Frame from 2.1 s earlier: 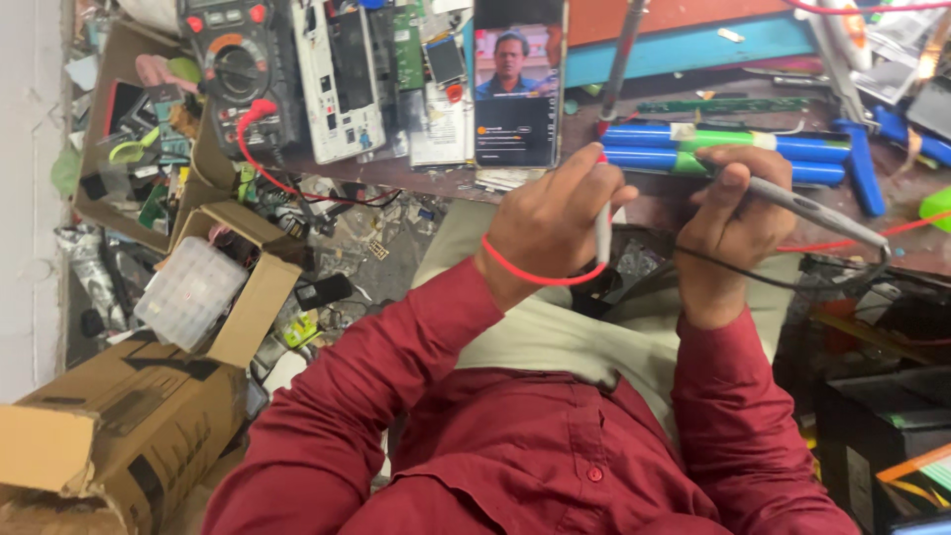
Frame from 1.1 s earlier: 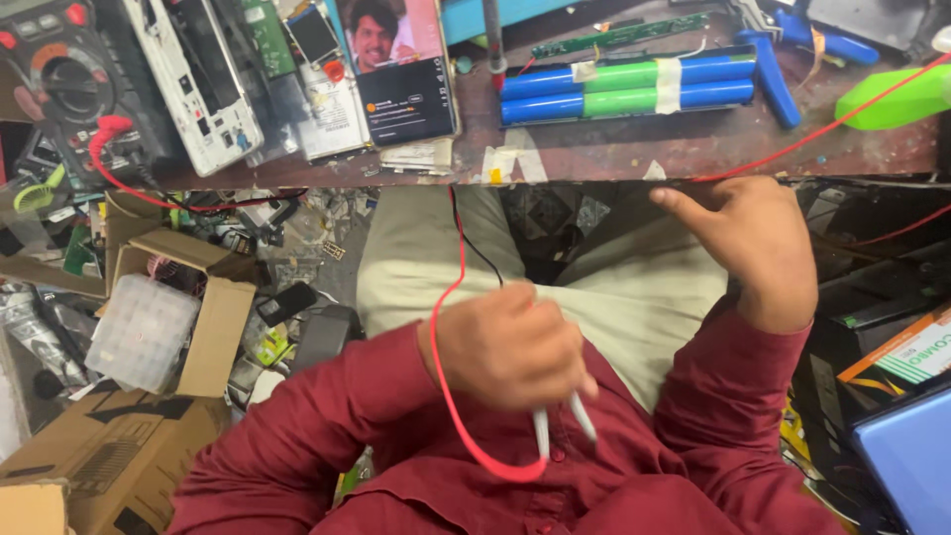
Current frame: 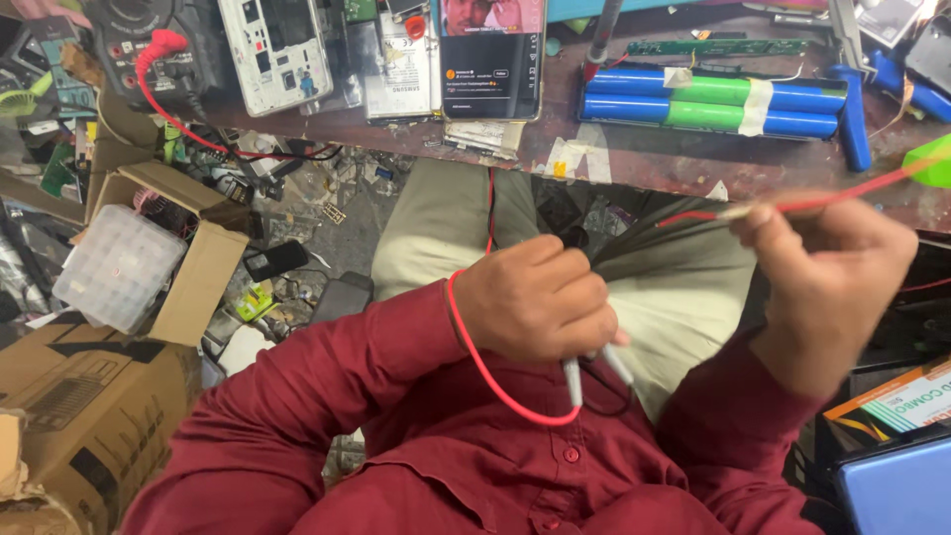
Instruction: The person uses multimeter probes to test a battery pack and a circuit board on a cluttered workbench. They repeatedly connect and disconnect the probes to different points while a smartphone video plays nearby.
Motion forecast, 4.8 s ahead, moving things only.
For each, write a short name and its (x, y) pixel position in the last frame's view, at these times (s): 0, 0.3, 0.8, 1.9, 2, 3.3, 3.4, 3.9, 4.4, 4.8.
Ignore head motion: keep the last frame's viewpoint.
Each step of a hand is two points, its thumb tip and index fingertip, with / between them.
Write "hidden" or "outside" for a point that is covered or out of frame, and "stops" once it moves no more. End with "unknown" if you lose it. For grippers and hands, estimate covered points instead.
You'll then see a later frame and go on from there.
grey multimeter probe with red lead: (572, 373) (568, 291) (582, 263) (566, 263) (567, 263) stops
grey multimeter probe with black lead: (614, 360) (592, 262) (599, 236) stops
long red wire with taped joint: (737, 213) (784, 108) (776, 70) (780, 27) (779, 21) (782, 38) (802, 43) (779, 60) (749, 67) (752, 70)
left hand: (624, 330)/(582, 316) (599, 245)/(558, 246) (589, 223)/(562, 214) (575, 216)/(558, 210) (575, 216)/(558, 210) (570, 230)/(564, 215) stops
right hand: (752, 206)/(753, 206) (790, 114)/(782, 121) (762, 114)/(784, 112) (723, 118)/(750, 117) (720, 118)/(741, 119) (725, 98)/(733, 99) (729, 100)/(737, 106) (697, 101)/(721, 118) (699, 105)/(708, 125) (706, 117)/(704, 128)

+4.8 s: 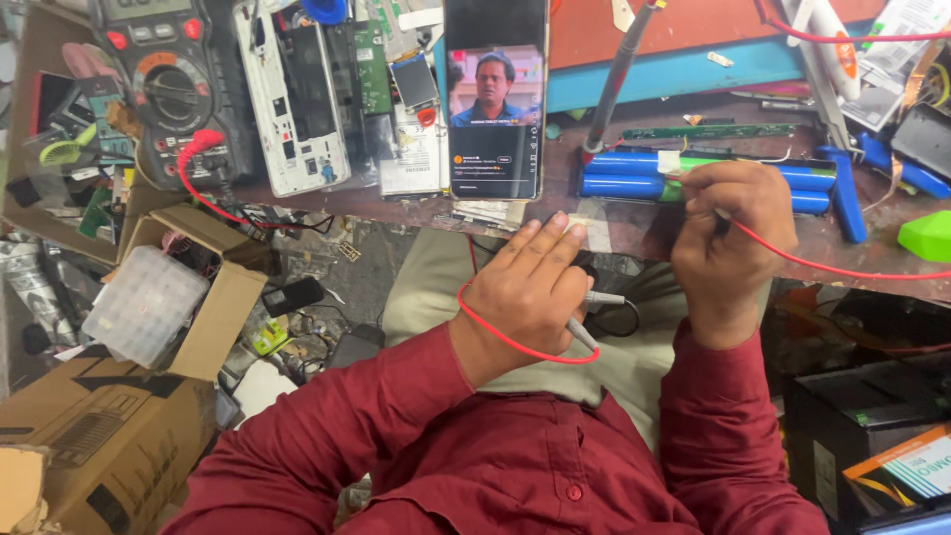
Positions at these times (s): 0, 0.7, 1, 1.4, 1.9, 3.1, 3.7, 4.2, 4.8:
grey multimeter probe with red lead: (578, 330) (585, 325) (584, 325) (584, 326) (544, 318) (547, 319) (573, 320) stops
grey multimeter probe with black lead: (600, 299) (605, 295) (605, 294) (605, 294) (569, 288) (573, 291) (595, 290) stops
long red wire with taped joint: (724, 215) (730, 209) (729, 210) (724, 216) (670, 231) (675, 227) (692, 212) (689, 216) (698, 219)
left hand: (578, 296)/(573, 281) (575, 293)/(568, 281) (573, 293)/(568, 281) (575, 293)/(568, 280) (560, 277)/(547, 265) (562, 277)/(547, 271) (581, 280)/(560, 275) stops
right hand: (704, 194)/(702, 207) (714, 193)/(706, 211) (714, 193)/(706, 208) (709, 194)/(701, 207) (668, 204)/(668, 211) (673, 200)/(674, 207) (692, 199)/(686, 204) (690, 204)/(683, 203) (693, 203)/(691, 201)

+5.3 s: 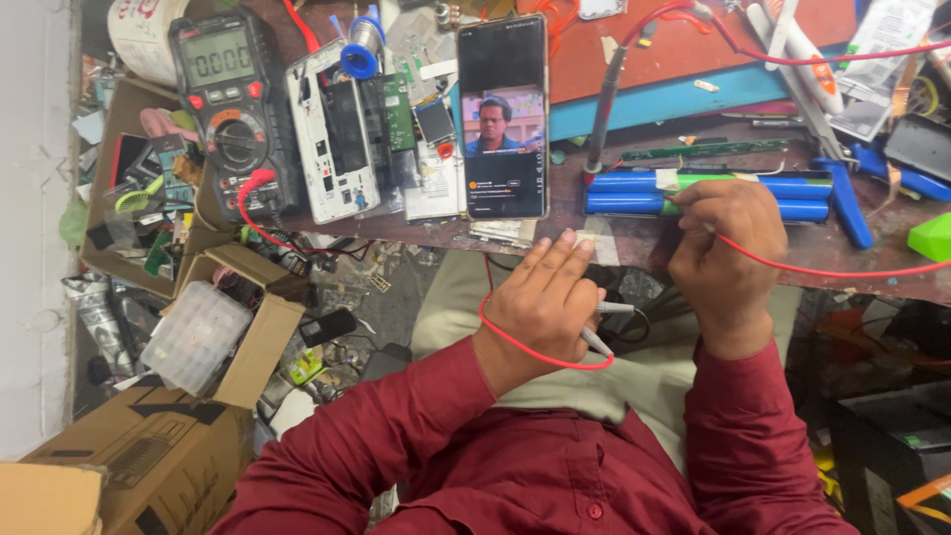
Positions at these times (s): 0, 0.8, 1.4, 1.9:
grey multimeter probe with red lead: (593, 340) (570, 344) (548, 396) (547, 407)
grey multimeter probe with black lead: (611, 308) (594, 315) (577, 368) (588, 372)
long red wire with taped joint: (712, 230) (724, 292) (766, 287) (766, 287)
left hand: (597, 299)/(577, 292) (598, 304)/(566, 298) (601, 422)/(611, 360) (612, 426)/(610, 373)
right hand: (702, 214)/(699, 214) (682, 294)/(689, 280) (729, 300)/(759, 327) (622, 369)/(628, 327)

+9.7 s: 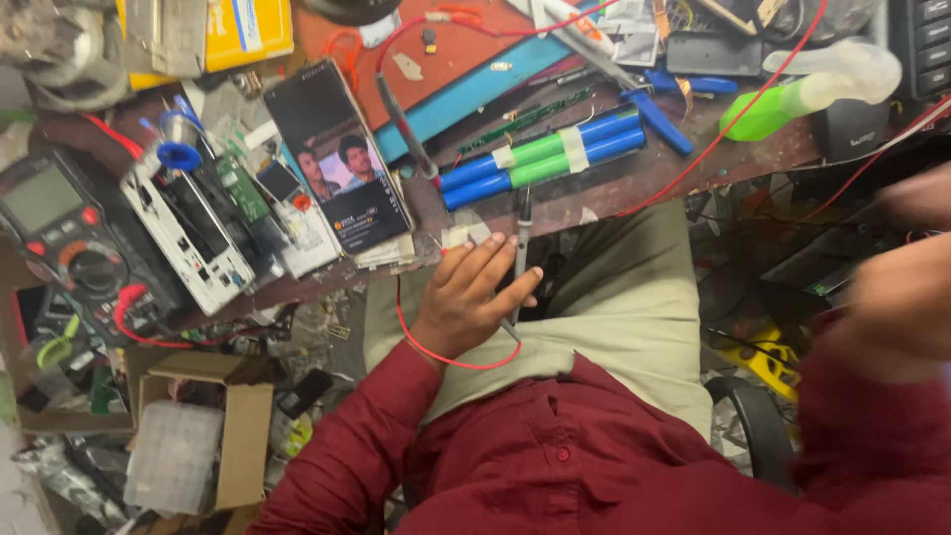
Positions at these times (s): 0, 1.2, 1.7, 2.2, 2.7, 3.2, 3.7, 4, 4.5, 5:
grey multimeter probe with red lead: (505, 321) (501, 348) (530, 436) hidden hidden hidden hidden hidden hidden hidden
grey multimeter probe with black lead: (522, 253) (514, 309) (551, 416) hidden hidden hidden hidden hidden hidden hidden
long red wire with taped joint: (639, 208) (731, 127) (631, 111) (681, 91) (688, 77) (675, 92) (693, 92) (686, 95) (672, 113) (699, 129)
left hand: (536, 291)/(537, 270) (554, 346)/(532, 324) (560, 417)/(536, 403) (468, 396)/(470, 371) (495, 384)/(463, 372) (622, 165)/(617, 150) (637, 133)/(638, 113) (632, 131)/(635, 115) (617, 133)/(630, 115) (633, 137)/(639, 112)
right hand: (810, 205)/(794, 200) (694, 138)/(700, 124) (630, 164)/(620, 145) (672, 124)/(672, 110) (662, 92)/(676, 85) (648, 107)/(653, 100) (657, 109)/(669, 106) (656, 108)/(661, 106) (648, 112)/(657, 110) (654, 123)/(676, 114)

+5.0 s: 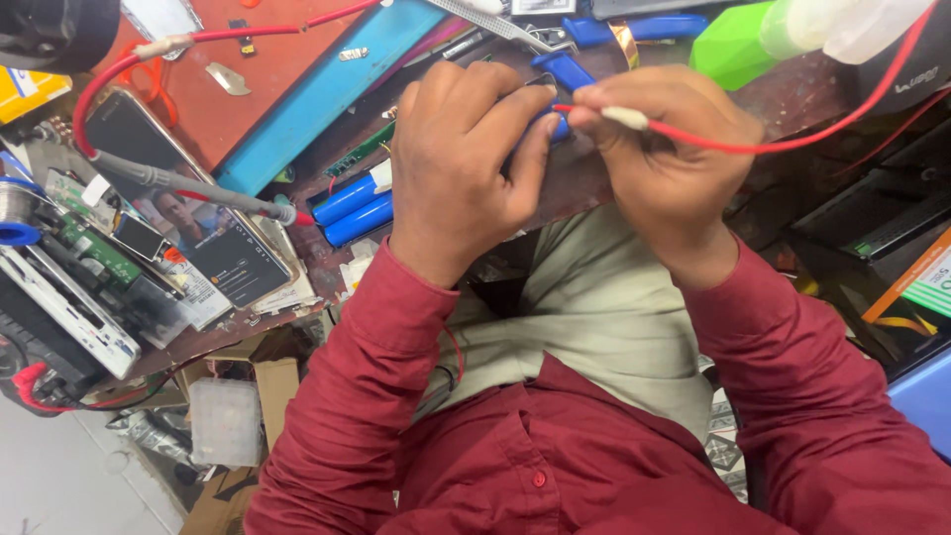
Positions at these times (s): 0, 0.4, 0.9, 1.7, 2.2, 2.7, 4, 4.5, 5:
long red wire with taped joint: (624, 117) (636, 149) (603, 203) (601, 195) (619, 107) (609, 99) (598, 71) (629, 69) (642, 66)
left hand: (548, 125)/(545, 95) (554, 141)/(546, 93) (524, 147)/(547, 90) (527, 147)/(547, 92) (524, 148)/(543, 91) (525, 150)/(543, 95) (524, 186)/(516, 149) (475, 355)/(466, 340) (482, 339)/(470, 319)
right hand: (569, 106)/(597, 93) (587, 122)/(618, 118) (570, 165)/(593, 161) (584, 157)/(587, 153) (581, 108)/(598, 96) (572, 112)/(585, 92) (563, 90)/(566, 71) (584, 80)/(591, 72) (611, 88)/(604, 72)

